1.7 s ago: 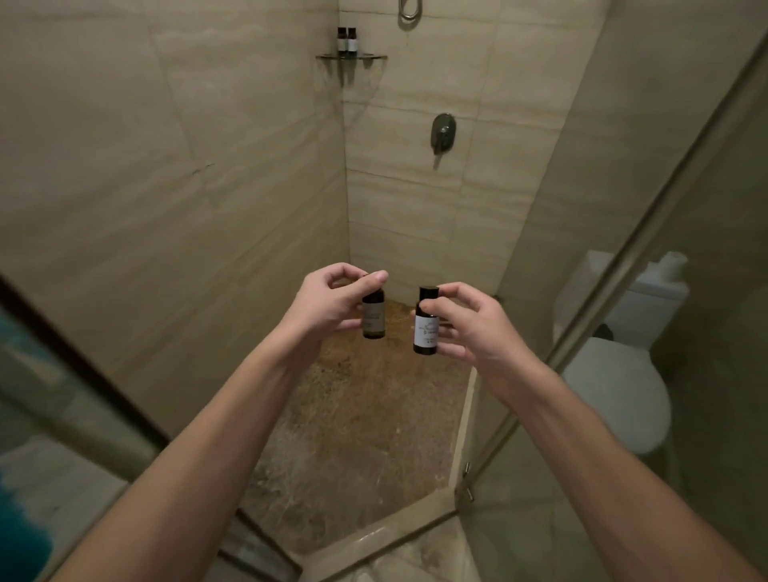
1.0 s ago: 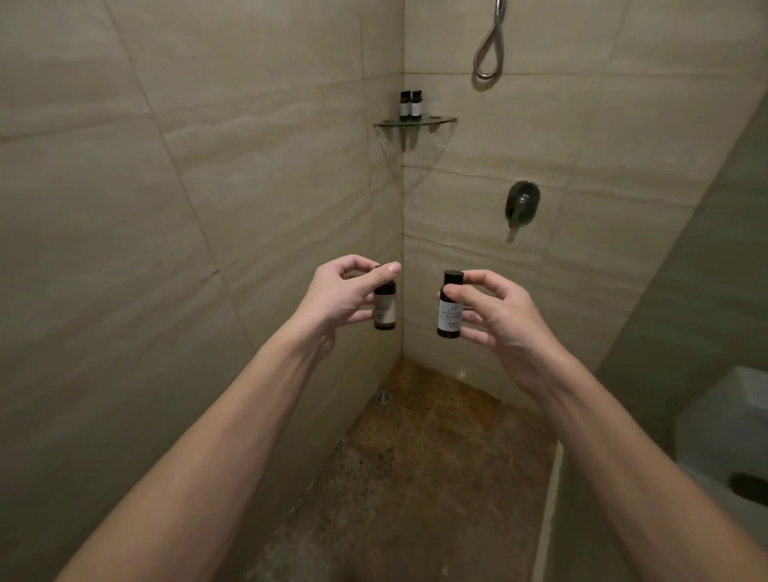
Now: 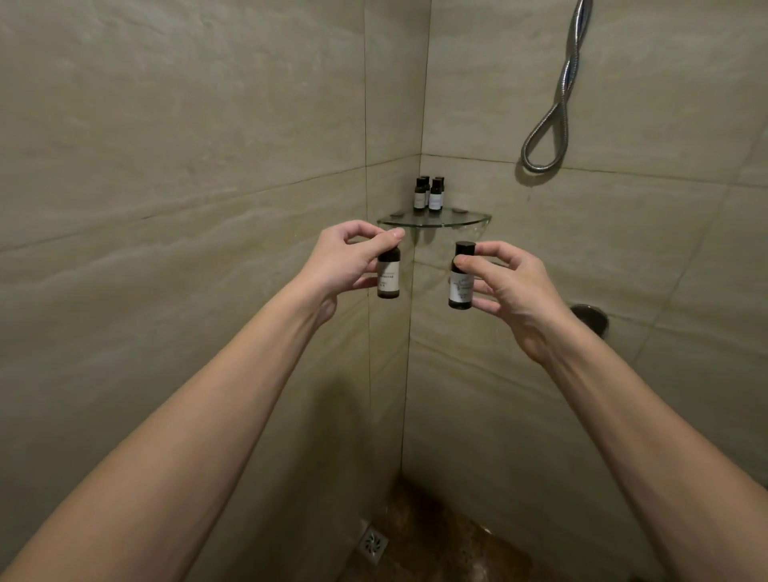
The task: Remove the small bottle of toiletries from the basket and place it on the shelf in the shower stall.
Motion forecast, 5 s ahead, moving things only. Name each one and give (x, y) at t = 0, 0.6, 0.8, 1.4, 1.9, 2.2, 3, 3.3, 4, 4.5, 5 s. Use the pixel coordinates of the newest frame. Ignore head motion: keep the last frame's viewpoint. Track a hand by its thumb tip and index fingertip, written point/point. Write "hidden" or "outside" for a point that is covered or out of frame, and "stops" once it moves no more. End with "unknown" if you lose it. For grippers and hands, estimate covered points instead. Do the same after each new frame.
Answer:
small dark bottle with beige label: (389, 271) (407, 222) (415, 221) (416, 218) (413, 214) (412, 212) (411, 211) (411, 209) (405, 206) hidden hidden
small dark bottle with white label: (462, 277) (450, 224) (445, 217) (435, 217) (435, 217) (432, 214) (430, 213) (429, 212) (423, 207) hidden hidden
left hand: (403, 230)/(391, 238) (414, 181)/(406, 187) (423, 181)/(415, 186) (423, 186)/(417, 187) (419, 210)/(409, 193) (419, 210)/(408, 195) (420, 210)/(407, 199) (415, 204)/(401, 193) (408, 365)/(406, 359) (345, 490)/(343, 495) (389, 522)/(390, 524)
right hand: (454, 261)/(464, 251) (436, 199)/(445, 194) (435, 193)/(441, 189) (428, 192)/(435, 189) (427, 216)/(433, 208) (426, 212)/(433, 207) (427, 209)/(435, 205) (430, 212)/(438, 208) (474, 361)/(479, 354) (539, 534)/(541, 539) outside

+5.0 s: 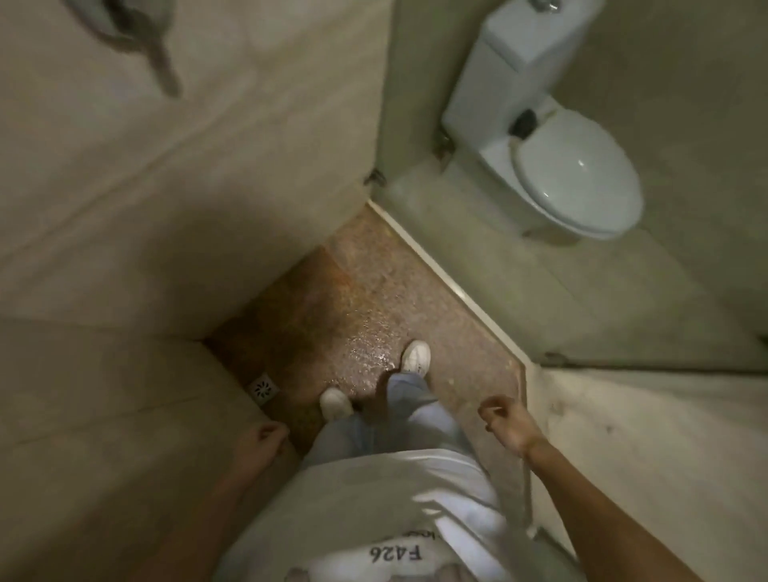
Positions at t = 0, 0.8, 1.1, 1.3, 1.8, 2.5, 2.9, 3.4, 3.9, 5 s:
left hand: (282, 433)/(285, 433) (496, 402)/(492, 407) (572, 404)/(563, 401) (650, 416)/(640, 414) outside outside outside outside unknown
right hand: (481, 415)/(480, 417) (655, 559)/(646, 556) outside outside outside outside outside outside outside outside

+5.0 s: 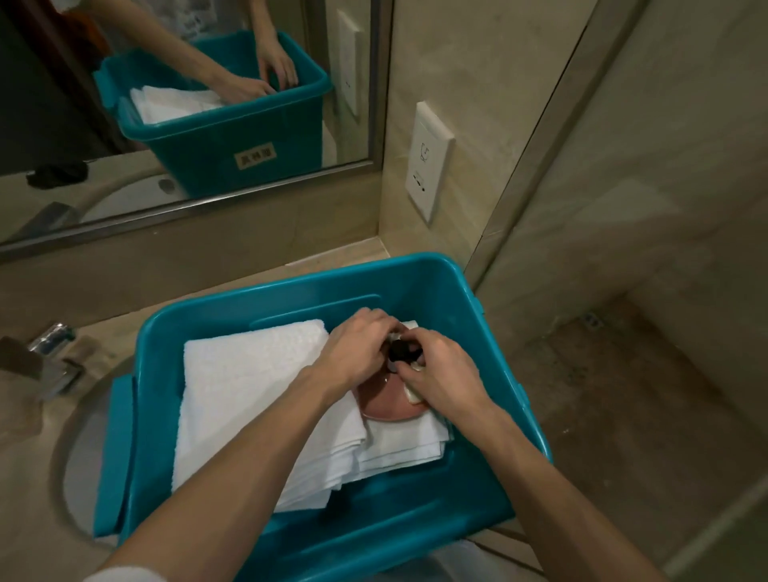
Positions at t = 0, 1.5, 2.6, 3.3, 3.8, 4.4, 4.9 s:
small dark bottle with beige label: (395, 349) (340, 376) outside outside outside outside outside
small dark bottle with white label: (412, 352) (399, 367) outside outside outside outside outside
left hand: (382, 348)/(401, 332) (353, 366)/(340, 350) outside unknown
right hand: (395, 363)/(397, 340) (403, 355)/(403, 348) outside unknown

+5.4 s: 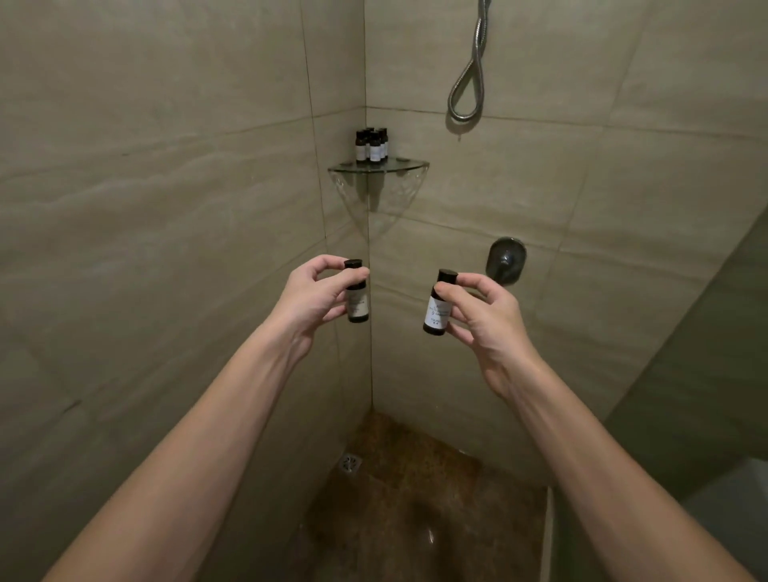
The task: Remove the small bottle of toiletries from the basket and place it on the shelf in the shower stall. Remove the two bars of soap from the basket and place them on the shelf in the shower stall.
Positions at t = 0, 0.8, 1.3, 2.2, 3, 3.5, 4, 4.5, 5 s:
small dark bottle with beige label: (356, 293) (351, 170) (356, 162) stops
small dark bottle with white label: (439, 304) (389, 176) (381, 162) (377, 163) stops
left hand: (367, 272)/(352, 265) (357, 144)/(350, 143) (364, 137)/(358, 136) (363, 148)/(352, 138) (357, 160)/(348, 146) (357, 160)/(347, 150) (357, 161)/(346, 151) (344, 184)/(339, 172) (361, 314)/(360, 309)
right hand: (436, 285)/(446, 279) (382, 153)/(387, 151) (375, 139)/(382, 139) (368, 147)/(377, 144) (365, 162)/(376, 163) (366, 161)/(377, 162) (365, 162)/(376, 162) (389, 183)/(397, 175) (424, 326)/(432, 325)

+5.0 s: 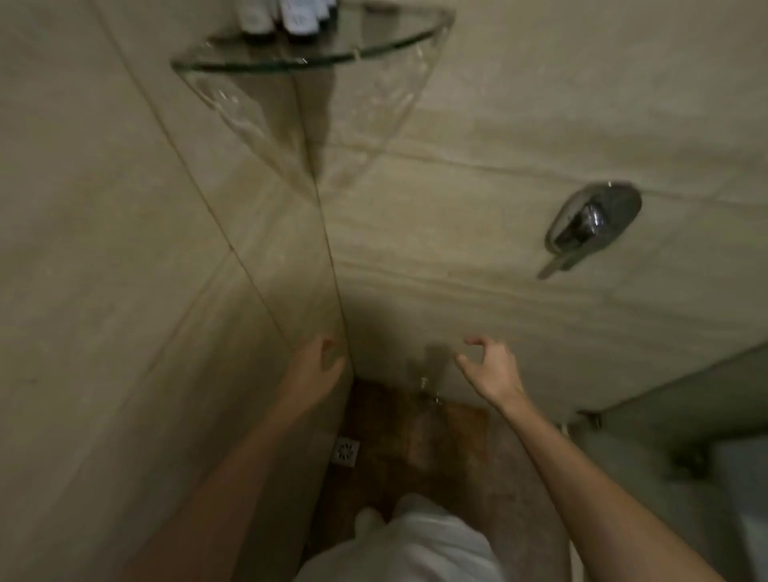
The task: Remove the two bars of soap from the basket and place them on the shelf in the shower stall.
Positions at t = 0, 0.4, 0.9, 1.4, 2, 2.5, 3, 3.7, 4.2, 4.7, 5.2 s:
left hand: (341, 359)/(334, 343) (336, 472)/(333, 467) (408, 575)/(406, 571) outside outside outside unknown
right hand: (456, 358)/(465, 346) (528, 520)/(525, 528) outside outside outside outside unknown

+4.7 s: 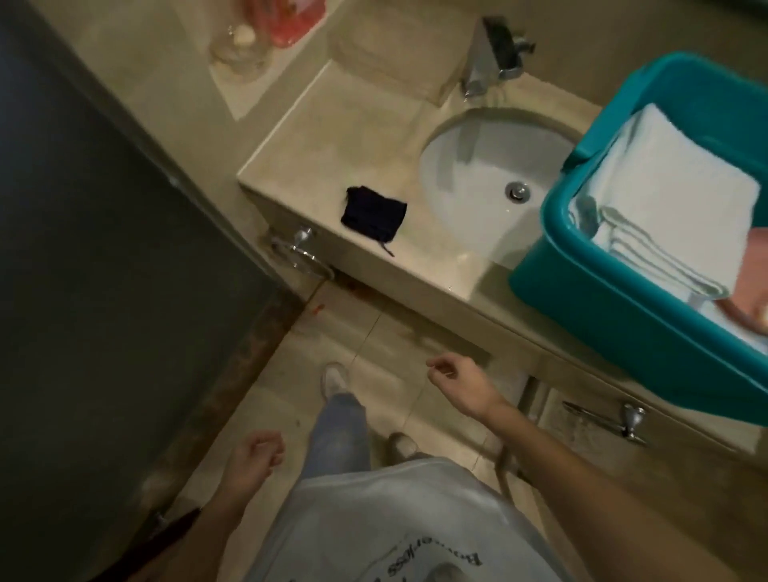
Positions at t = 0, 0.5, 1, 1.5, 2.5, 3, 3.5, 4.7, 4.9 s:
left hand: (276, 444)/(285, 446) (367, 233)/(374, 225) (735, 191)/(749, 171) outside outside outside outside outside outside
right hand: (430, 371)/(427, 364) (509, 216)/(508, 193) outside outside outside outside outside outside unknown

